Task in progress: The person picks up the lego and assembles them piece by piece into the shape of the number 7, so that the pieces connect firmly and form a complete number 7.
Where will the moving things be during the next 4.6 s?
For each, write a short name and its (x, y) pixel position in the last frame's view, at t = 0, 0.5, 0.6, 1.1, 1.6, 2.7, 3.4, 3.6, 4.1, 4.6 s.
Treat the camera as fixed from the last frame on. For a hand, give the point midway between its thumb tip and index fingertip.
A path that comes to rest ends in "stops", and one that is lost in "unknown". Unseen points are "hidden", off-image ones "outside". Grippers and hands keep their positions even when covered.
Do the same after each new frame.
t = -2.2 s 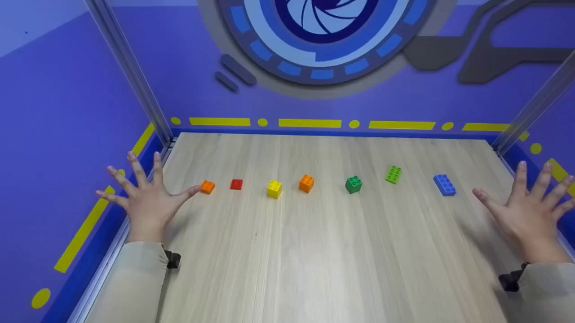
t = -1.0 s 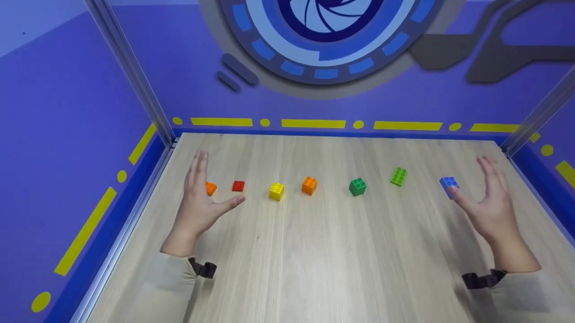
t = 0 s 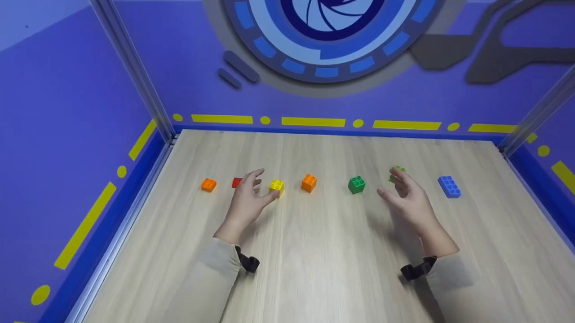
yellow square brick: (277, 187) (277, 187) (277, 187) (277, 186) (278, 189) (285, 196) (315, 198) (319, 199) (326, 206) (331, 215)
dark green square brick: (357, 184) (357, 184) (357, 184) (356, 183) (355, 184) (343, 212) (337, 229) stops
left hand: (275, 184) (277, 183) (278, 185) (279, 189) (280, 190) (287, 198) (315, 200) (320, 201) (327, 208) (333, 217)
right hand: (389, 181) (373, 176) (372, 176) (360, 184) (359, 184) (344, 215) (337, 233) stops

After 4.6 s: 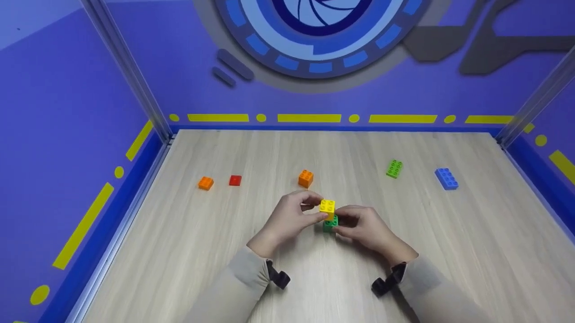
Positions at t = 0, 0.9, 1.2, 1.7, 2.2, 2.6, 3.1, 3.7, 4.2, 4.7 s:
left hand: (329, 211) (334, 217) (335, 217) (335, 218) (333, 216) (334, 218) (335, 220) (332, 210) (308, 176) (311, 180)

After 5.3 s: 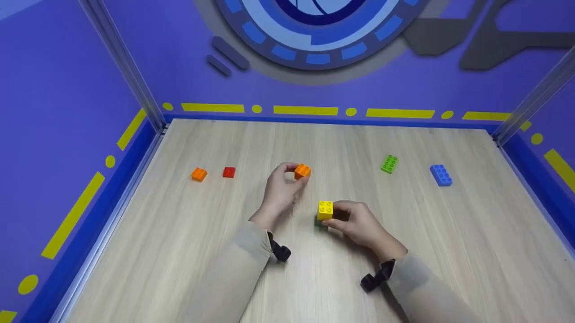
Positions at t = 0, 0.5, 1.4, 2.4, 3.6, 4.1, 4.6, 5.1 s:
tall orange square brick: (303, 172) (313, 180) (325, 192) (328, 201) stops
left hand: (308, 175) (317, 183) (328, 194) (331, 201) stops
right hand: (327, 219) (325, 219) (325, 219) (325, 220) (324, 220) (325, 220) (343, 202) (394, 161)

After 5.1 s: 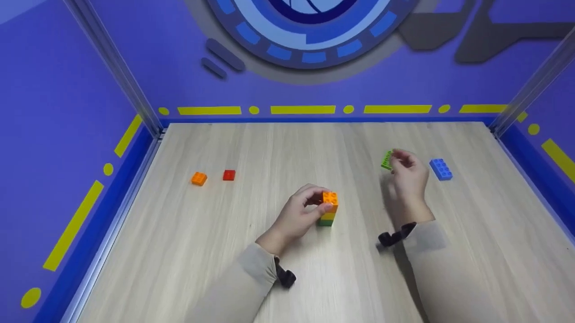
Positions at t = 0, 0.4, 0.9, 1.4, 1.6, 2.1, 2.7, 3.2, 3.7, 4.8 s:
lime green flat plate: (388, 160) (388, 160) (388, 160) (391, 159) (390, 158) (380, 147) (349, 169) (331, 188) (323, 195) (322, 195)
right hand: (394, 157) (399, 150) (394, 160) (390, 163) (392, 165) (386, 155) (362, 178) (345, 195) (337, 200) (333, 200)

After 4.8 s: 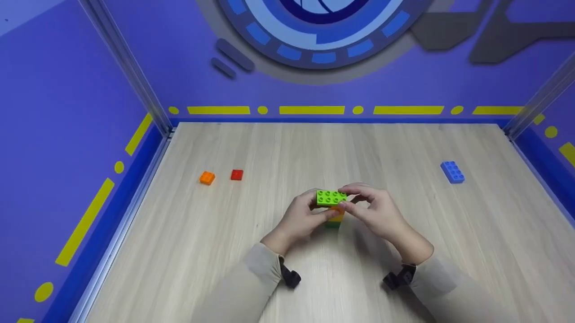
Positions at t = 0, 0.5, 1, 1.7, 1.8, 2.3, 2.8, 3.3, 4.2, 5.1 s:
red square plate: (237, 175) (237, 175) (237, 175) (237, 175) (237, 175) (237, 175) (243, 174) (265, 173) (294, 181) (309, 196)
left hand: (341, 208) (341, 209) (325, 210) (258, 173) (251, 173) (238, 178) (247, 179) (269, 177) (298, 186) (314, 200)

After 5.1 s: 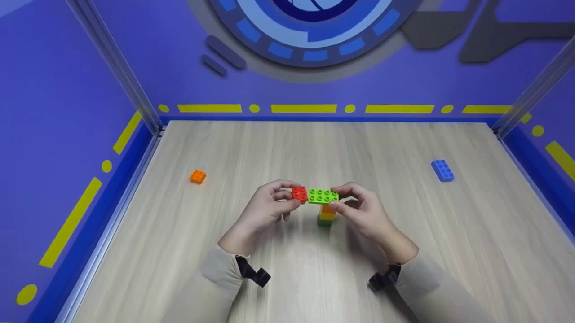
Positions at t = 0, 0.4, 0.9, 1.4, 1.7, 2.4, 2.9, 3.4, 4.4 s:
blue rectangular brick: (442, 170) (442, 170) (442, 170) (442, 170) (442, 170) (441, 168) (435, 167) (404, 154) (346, 164)
left hand: (305, 199) (311, 200) (314, 203) stops
right hand: (334, 202) (333, 201) (333, 202) (332, 202) (340, 193) (445, 170) (442, 171) (411, 159) (358, 170)

